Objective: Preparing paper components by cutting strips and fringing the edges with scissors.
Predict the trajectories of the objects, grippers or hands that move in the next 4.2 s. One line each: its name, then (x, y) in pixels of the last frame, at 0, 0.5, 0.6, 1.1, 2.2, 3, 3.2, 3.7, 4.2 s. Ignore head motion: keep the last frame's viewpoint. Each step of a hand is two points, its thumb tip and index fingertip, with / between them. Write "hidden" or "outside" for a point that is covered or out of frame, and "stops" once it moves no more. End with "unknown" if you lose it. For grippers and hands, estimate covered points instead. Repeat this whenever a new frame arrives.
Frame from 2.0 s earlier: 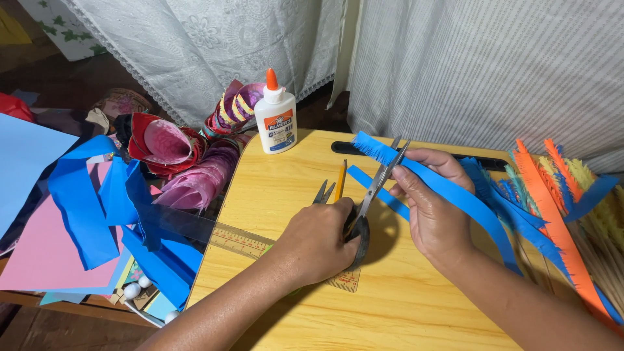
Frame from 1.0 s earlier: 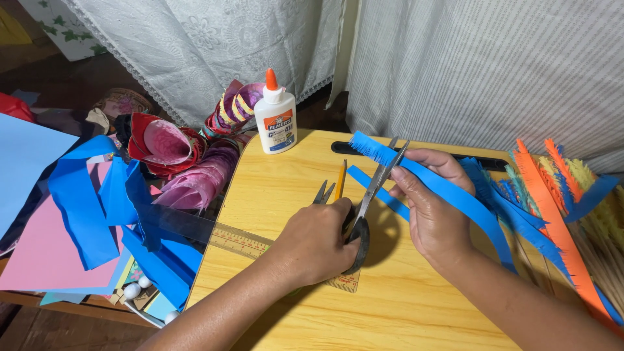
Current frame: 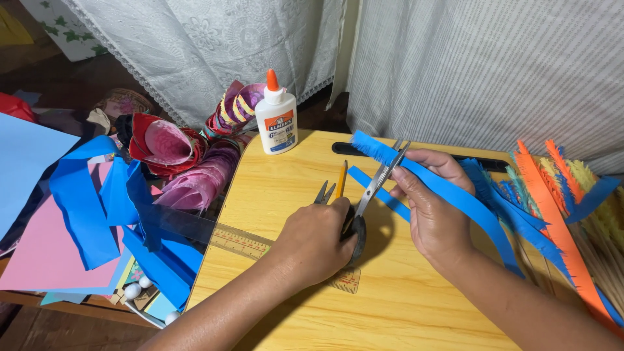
left hand: (353, 236)/(342, 225) (354, 236)/(345, 226) (357, 241)/(349, 232) (355, 241)/(347, 231) (355, 241)/(345, 241) (353, 238)/(342, 237) (354, 234)/(340, 231) (354, 241)/(346, 240) (353, 237)/(344, 226)

